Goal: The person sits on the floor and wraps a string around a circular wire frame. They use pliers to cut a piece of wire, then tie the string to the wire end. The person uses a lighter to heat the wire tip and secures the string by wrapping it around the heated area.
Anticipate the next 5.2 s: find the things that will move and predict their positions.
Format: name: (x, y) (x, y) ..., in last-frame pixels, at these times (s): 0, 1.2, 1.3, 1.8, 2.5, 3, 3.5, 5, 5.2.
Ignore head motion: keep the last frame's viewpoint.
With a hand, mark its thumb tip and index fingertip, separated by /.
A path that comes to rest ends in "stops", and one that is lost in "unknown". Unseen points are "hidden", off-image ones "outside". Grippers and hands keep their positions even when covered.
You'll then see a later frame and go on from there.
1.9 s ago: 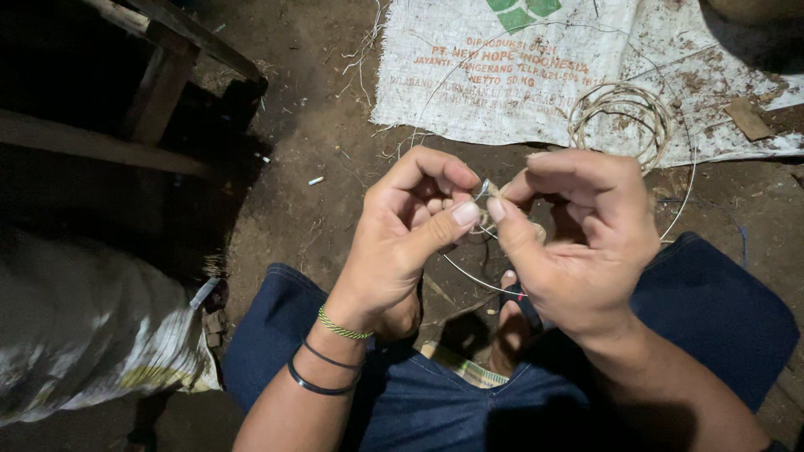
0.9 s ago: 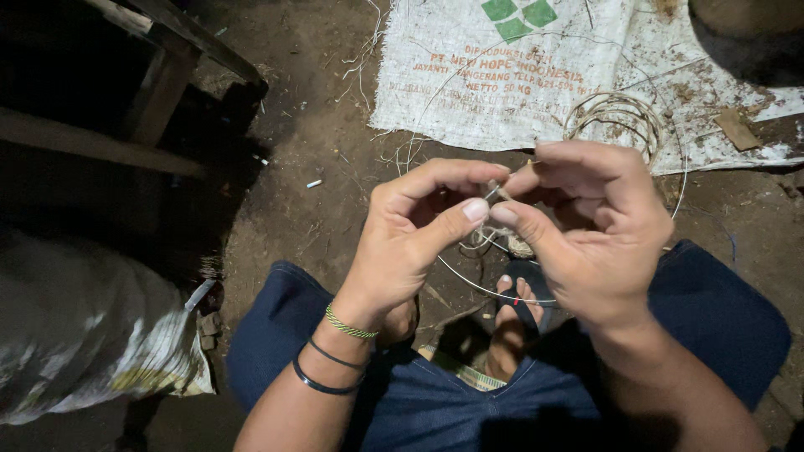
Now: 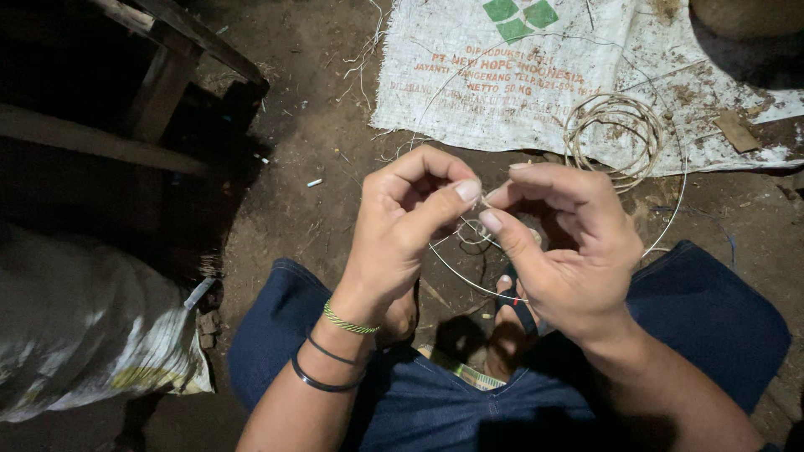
thin silver wire loop: (496, 295) (481, 287) (482, 287) (502, 296) (501, 296) (487, 290) (501, 289) (580, 122) (599, 128)
jute twine strand: (482, 207) (482, 201) (480, 198) (495, 213) (491, 211) (491, 198) (489, 228) (570, 287) (592, 310)
left hand: (470, 189)/(471, 186) (467, 174)/(464, 174) (466, 171)/(467, 171) (490, 186)/(486, 179) (489, 197)/(487, 181) (483, 187)/(484, 178) (491, 192)/(491, 184) (550, 281)/(554, 281) (580, 306)/(584, 304)
right hand: (490, 218)/(526, 174) (474, 221)/(505, 190) (473, 223)/(499, 186) (514, 191)/(513, 169) (511, 190)/(517, 171) (499, 210)/(537, 185) (513, 252)/(526, 225) outside outside

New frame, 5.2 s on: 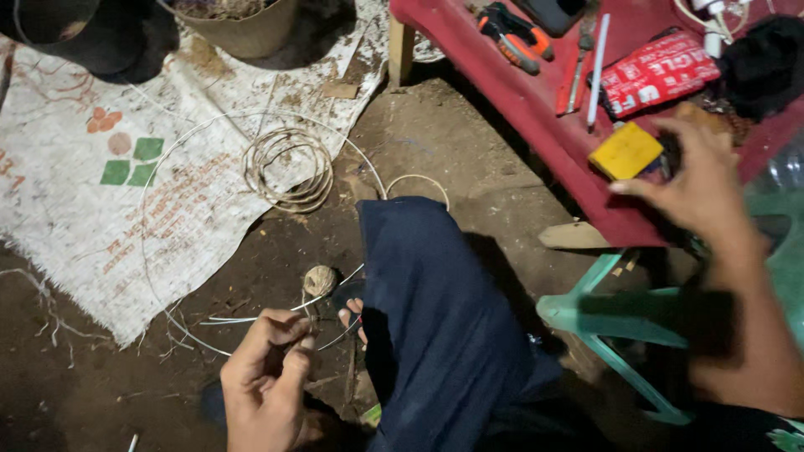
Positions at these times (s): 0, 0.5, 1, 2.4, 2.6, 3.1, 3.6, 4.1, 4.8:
thin silver wire loop: (146, 257) (151, 255) (152, 264) (154, 270) (150, 270) (147, 277) (144, 289) (137, 297) (132, 297)
jute twine strand: (310, 339) (332, 334) (364, 347) (367, 341) (367, 341) (374, 337) (344, 335) (341, 339) (339, 339)
yellow sponge block: (626, 152) (708, 110) (734, 116) stops
purple lighter: hidden (634, 146) (639, 145) (576, 160) (577, 160) (575, 153) (569, 149) stops
left hand: (303, 345)/(299, 345) (327, 346)/(321, 345) (361, 351)/(351, 357) (361, 350)/(350, 354) (361, 349)/(349, 355) (373, 348)/(372, 349) (457, 326)/(450, 328) (454, 320)/(450, 324) (453, 318)/(446, 324)
right hand: (620, 189)/(659, 129) (679, 149)/(714, 121) (643, 163)/(652, 154) (606, 135)/(570, 158) (597, 137)/(573, 157) (600, 140)/(571, 148) (592, 136)/(567, 141) stops

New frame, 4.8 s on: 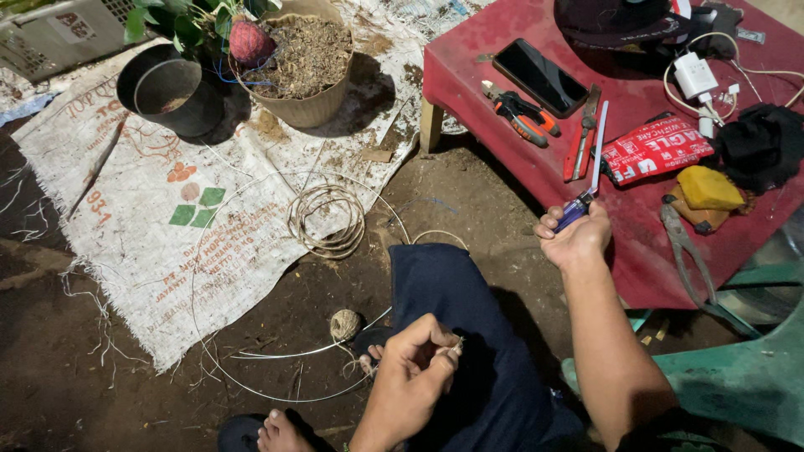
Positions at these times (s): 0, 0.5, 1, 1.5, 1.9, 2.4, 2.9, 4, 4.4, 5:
thin silver wire loop: (193, 308) (193, 307) (193, 310) (191, 311) (190, 311) (185, 324) (187, 324) (294, 401) (285, 397) (287, 396)
jute twine strand: (353, 364) (353, 364) (352, 365) (350, 365) (349, 364) (345, 365) (342, 361) (262, 351) stops
purple lighter: (573, 211) (573, 211) (572, 212) (573, 211) (572, 211) (633, 199) (608, 203) hidden hidden hidden
white hot glue stick: (599, 146) (599, 146) (599, 146) (599, 146) (599, 146) (599, 146) (599, 146) (282, 315) (273, 322) (269, 389)
left hand: (456, 353)/(450, 358) (456, 353)/(449, 357) (456, 354)/(448, 358) (455, 352)/(446, 358) (452, 353)/(444, 357) (448, 354)/(439, 359) (434, 351)/(428, 354) (258, 358)/(246, 355) stops
right hand: (594, 202)/(571, 206) (595, 202)/(569, 206) (595, 202)/(569, 206) (593, 201)/(569, 207) (595, 200)/(571, 205) (623, 206)/(636, 197) (611, 167)/(627, 167) (282, 334)/(283, 316) (270, 344)/(269, 328) (268, 353)/(260, 347)

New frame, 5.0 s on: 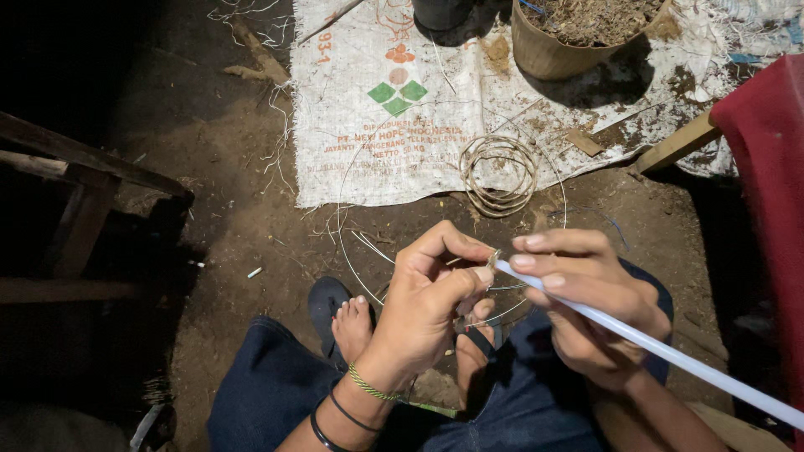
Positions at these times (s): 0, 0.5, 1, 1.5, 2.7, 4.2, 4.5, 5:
thin silver wire loop: (492, 319) (513, 313) (521, 308) (517, 312) (486, 319) (454, 322) (456, 321) (460, 318)
jute twine strand: (491, 266) (488, 263) (478, 280) (479, 280) (427, 264) (399, 260) (407, 271) (414, 264)
white hot glue stick: (653, 344) (720, 312) outside outside hidden hidden hidden hidden
left hand: (484, 273)/(475, 262) (480, 273)/(473, 262) (460, 276)/(453, 263) (463, 274)/(456, 263) (415, 257)/(409, 248) (392, 256)/(386, 239) (404, 265)/(401, 247) (439, 274)/(415, 244)
right hand: (529, 279)/(553, 274) (664, 250)/(685, 256) outside outside (450, 251)/(429, 229) (440, 245)/(435, 223) (435, 259)/(411, 247) (448, 249)/(429, 233)

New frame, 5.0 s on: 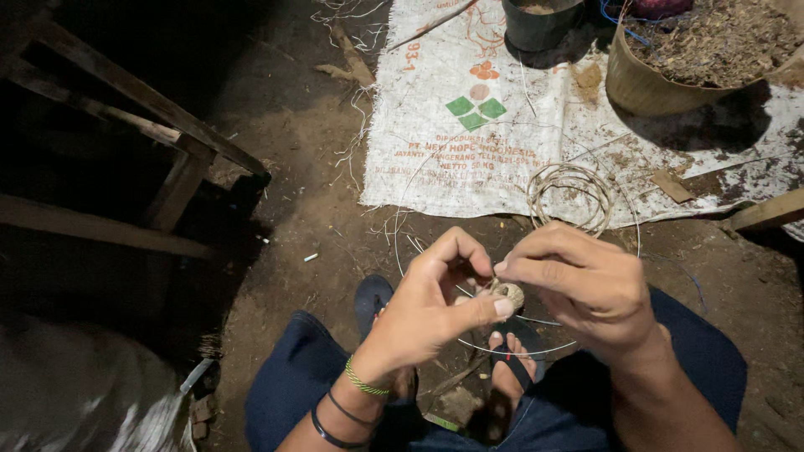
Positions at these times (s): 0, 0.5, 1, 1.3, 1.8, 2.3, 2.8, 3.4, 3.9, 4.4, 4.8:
thin silver wire loop: (521, 353) (521, 351) (519, 351) (518, 351) (520, 349) (515, 352) (513, 349) (507, 349) (503, 356) (507, 355) (511, 362)
jute twine strand: (484, 289) (484, 288) (485, 292) (486, 280) (477, 283) (446, 278) (395, 274) (412, 259) (409, 280) (405, 282) (375, 263)
left hand: (507, 304)/(487, 269) (491, 269)/(476, 266) (494, 276)/(481, 270) (487, 273)/(471, 267) (478, 267)/(463, 262) (413, 215)/(399, 214) (344, 192)/(323, 199) (347, 198)/(329, 200) (330, 192)/(321, 181) (303, 182)/(317, 179) (209, 184)/(226, 183)
right hand: (521, 281)/(505, 262) (517, 279)/(507, 251) (514, 278)/(506, 260) (511, 287)/(510, 240) (516, 260)/(514, 238) (464, 281)/(455, 255) (429, 273)/(420, 246) (480, 227)/(470, 210) (489, 228)/(477, 209) (501, 224)/(484, 205) (514, 211)/(508, 199)

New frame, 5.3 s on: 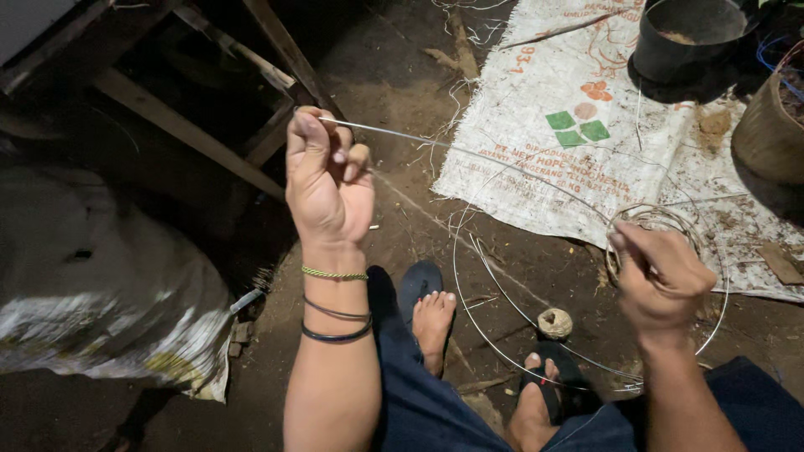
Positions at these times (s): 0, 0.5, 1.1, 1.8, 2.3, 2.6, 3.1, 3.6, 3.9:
jute twine strand: (452, 235) (440, 253) (439, 235) (443, 234) (436, 240) (441, 238) (442, 234) (435, 253) (432, 237)
left hand: (301, 117)/(313, 117) (312, 112)/(319, 110) (328, 108)/(331, 103) (333, 110)/(339, 107) (317, 114)/(334, 118) (302, 113)/(320, 117) (288, 115)/(299, 113) (289, 123)/(301, 126) (282, 114)/(301, 110)
right hand: (632, 239)/(621, 224) (596, 303)/(580, 294) (561, 301)/(548, 291) (571, 287)/(558, 287) (564, 318)/(550, 320) (578, 319)/(566, 322) (602, 277)/(590, 278) (578, 333)/(568, 339) (607, 326)/(592, 328)

